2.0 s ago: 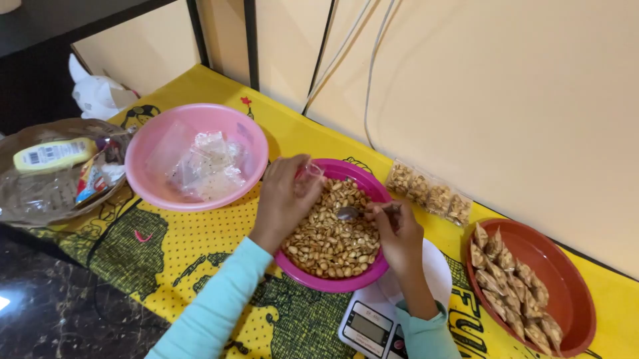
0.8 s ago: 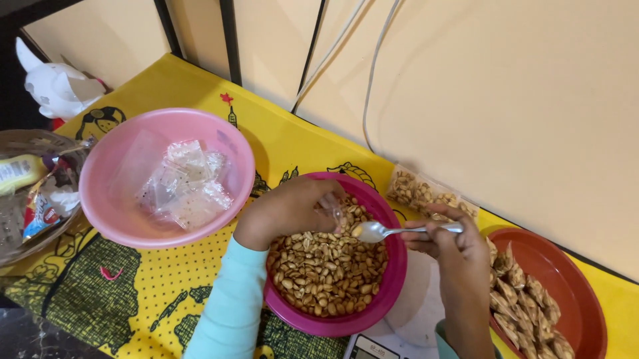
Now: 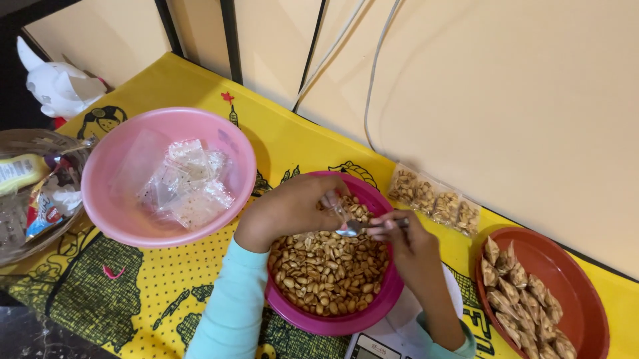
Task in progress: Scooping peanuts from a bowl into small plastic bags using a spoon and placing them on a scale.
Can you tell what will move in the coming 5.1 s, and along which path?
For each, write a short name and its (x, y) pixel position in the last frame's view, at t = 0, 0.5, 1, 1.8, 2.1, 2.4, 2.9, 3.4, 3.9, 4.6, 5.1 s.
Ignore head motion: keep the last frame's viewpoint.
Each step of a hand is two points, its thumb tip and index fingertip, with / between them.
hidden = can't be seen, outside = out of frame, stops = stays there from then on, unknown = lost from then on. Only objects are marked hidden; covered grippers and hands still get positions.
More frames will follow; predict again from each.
small metal spoon: (367, 226) (363, 239) (350, 244) (404, 229) (402, 227) (374, 236) (365, 246) (411, 229) (426, 217) (354, 246) (418, 227)
small clear plastic zip bag: (336, 207) (337, 208) (335, 211) (344, 225) (344, 221) (340, 210) (338, 210) (348, 224) (345, 218) (339, 204) (350, 218)
left hand: (343, 226)/(344, 197) (336, 223)/(346, 194) (335, 227)/(344, 197) (345, 243)/(353, 211) (347, 240)/(358, 211) (343, 228)/(349, 195) (338, 225)/(345, 196) (347, 240)/(353, 225) (347, 231)/(359, 212) (342, 220)/(350, 197) (353, 231)/(358, 218)
right hand: (387, 221)/(382, 221) (393, 224)/(385, 216) (365, 234)/(357, 231) (437, 224)/(435, 210) (429, 231)/(431, 216) (395, 222)/(389, 217) (390, 226)/(381, 219) (448, 220)/(443, 209) (462, 226)/(454, 215) (381, 229)/(366, 222) (464, 222)/(454, 210)

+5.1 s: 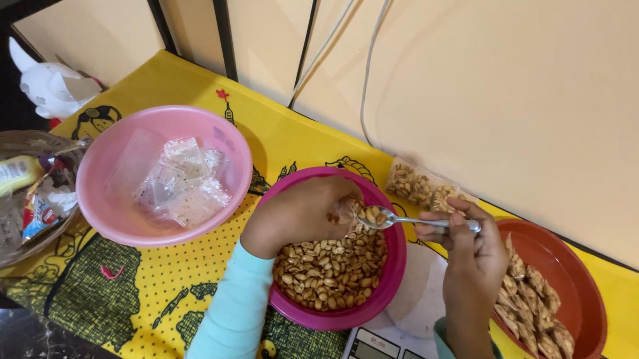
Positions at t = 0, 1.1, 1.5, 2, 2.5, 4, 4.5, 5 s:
small metal spoon: (413, 220) (344, 246) (385, 237) (403, 225) (360, 232) (436, 211) (342, 247) (386, 239)
small clear plastic zip bag: (345, 213) (337, 194) (335, 198) (358, 214) (339, 194) (346, 198) (336, 174) (345, 176)
left hand: (349, 226)/(353, 212) (343, 205)/(357, 174) (343, 206)/(353, 186) (366, 226)/(375, 206) (346, 203)/(358, 179) (348, 210)/(364, 189) (335, 160)/(350, 127) (362, 196)/(365, 150)
right hand: (460, 215)/(449, 202) (367, 227)/(354, 221) (420, 221)/(405, 210) (428, 236)/(429, 214) (390, 220)/(377, 213) (483, 216)/(475, 205) (365, 229)/(351, 232) (434, 220)/(418, 214)

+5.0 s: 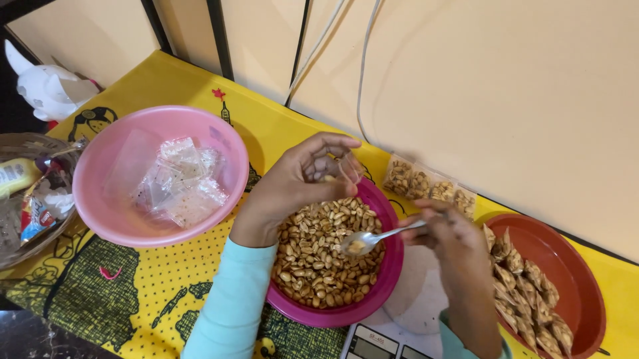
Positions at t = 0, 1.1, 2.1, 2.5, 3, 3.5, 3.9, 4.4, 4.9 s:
small metal spoon: (383, 235) (431, 216) (457, 214) (361, 229) (351, 241) (448, 213) (453, 212) (468, 205) (347, 251)
small clear plastic zip bag: (339, 173) (373, 214) (365, 198) (346, 168) (342, 172) (359, 191) (372, 211) (364, 189) (330, 154)
left hand: (356, 192)/(359, 146) (373, 219)/(377, 215) (367, 181)/(393, 189) (346, 150)/(365, 150) (344, 150)/(362, 145) (368, 168)/(383, 171) (391, 188)/(406, 199) (373, 161)/(389, 172) (303, 130)/(339, 125)
right hand: (430, 215)/(414, 210) (495, 245)/(486, 235) (525, 239)/(523, 228) (388, 217)/(379, 212) (386, 218)/(373, 214) (503, 209)/(494, 198) (502, 221)/(496, 207) (530, 236)/(527, 226) (364, 232)/(352, 233)

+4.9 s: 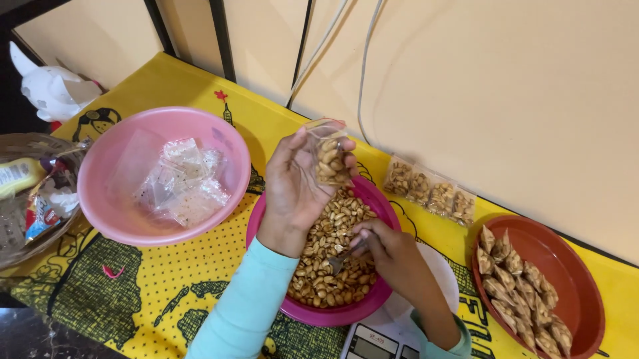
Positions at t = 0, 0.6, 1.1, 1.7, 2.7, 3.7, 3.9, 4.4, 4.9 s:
small metal spoon: (347, 251) (390, 236) (459, 216) (443, 210) (436, 202) (427, 213) (431, 211) (396, 215) (385, 224)
small clear plastic zip bag: (330, 155) (338, 161) (373, 198) (369, 211) (348, 187) (351, 211) (331, 178) (309, 142) (309, 142)
left hand: (304, 131)/(340, 126) (321, 136)/(353, 133) (380, 176)/(400, 189) (384, 182)/(398, 207) (358, 159)/(374, 189) (367, 184)/(377, 213) (342, 156)/(351, 183) (290, 126)/(304, 110) (283, 116)/(316, 110)
right hand: (365, 232)/(352, 233) (426, 212)/(411, 204) (516, 215)/(507, 205) (495, 213)/(487, 203) (484, 224)/(477, 213) (476, 208)/(466, 197) (479, 206)/(471, 194) (430, 216)/(418, 205) (415, 218)/(400, 209)

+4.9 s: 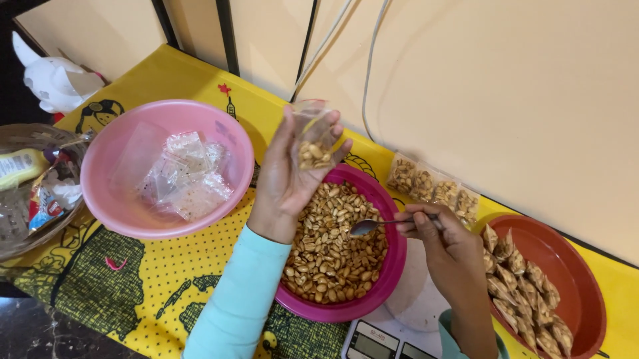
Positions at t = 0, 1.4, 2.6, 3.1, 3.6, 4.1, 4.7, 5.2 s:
small metal spoon: (389, 221) (345, 252) (463, 205) (373, 225) (345, 237) (342, 237) (354, 233) (328, 233)
small clear plastic zip bag: (315, 138) (321, 142) (379, 203) (343, 164) (343, 163) (343, 162) (338, 162) (307, 145)
left hand: (289, 111)/(323, 105) (302, 112)/(334, 118) (392, 173)/(406, 197) (337, 131)/(352, 147) (337, 130)/(351, 148) (336, 130)/(349, 144) (333, 128)/(346, 143) (297, 113)/(314, 123)
right hand: (420, 217)/(405, 207) (376, 230)/(358, 223) (522, 228)/(520, 210) (407, 212)/(394, 201) (374, 219)/(358, 215) (366, 222)/(354, 219) (381, 213)/(369, 209) (352, 229)/(340, 224)

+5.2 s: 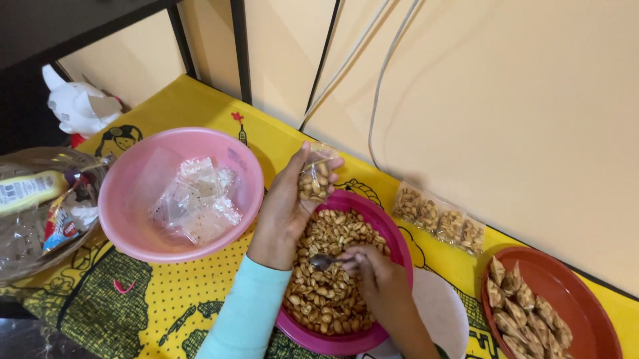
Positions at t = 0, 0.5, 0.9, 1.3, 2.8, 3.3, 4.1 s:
small metal spoon: (334, 260) (343, 266) (358, 261) (451, 248) (416, 243) (332, 258) (358, 262)
small clear plastic zip bag: (316, 175) (320, 177) (322, 177) (365, 215) (352, 196) (348, 193) (347, 193)
left hand: (309, 145)/(324, 154) (314, 147)/(331, 156) (318, 148)/(335, 158) (375, 195)/(382, 210) (353, 168)/(371, 178) (347, 164)/(364, 176) (347, 163)/(363, 173)
right hand: (358, 257)/(346, 252) (367, 253)/(353, 250) (389, 246)/(376, 241) (500, 252)/(489, 240) (456, 240)/(448, 230) (360, 259)/(343, 250) (388, 245)/(374, 238)

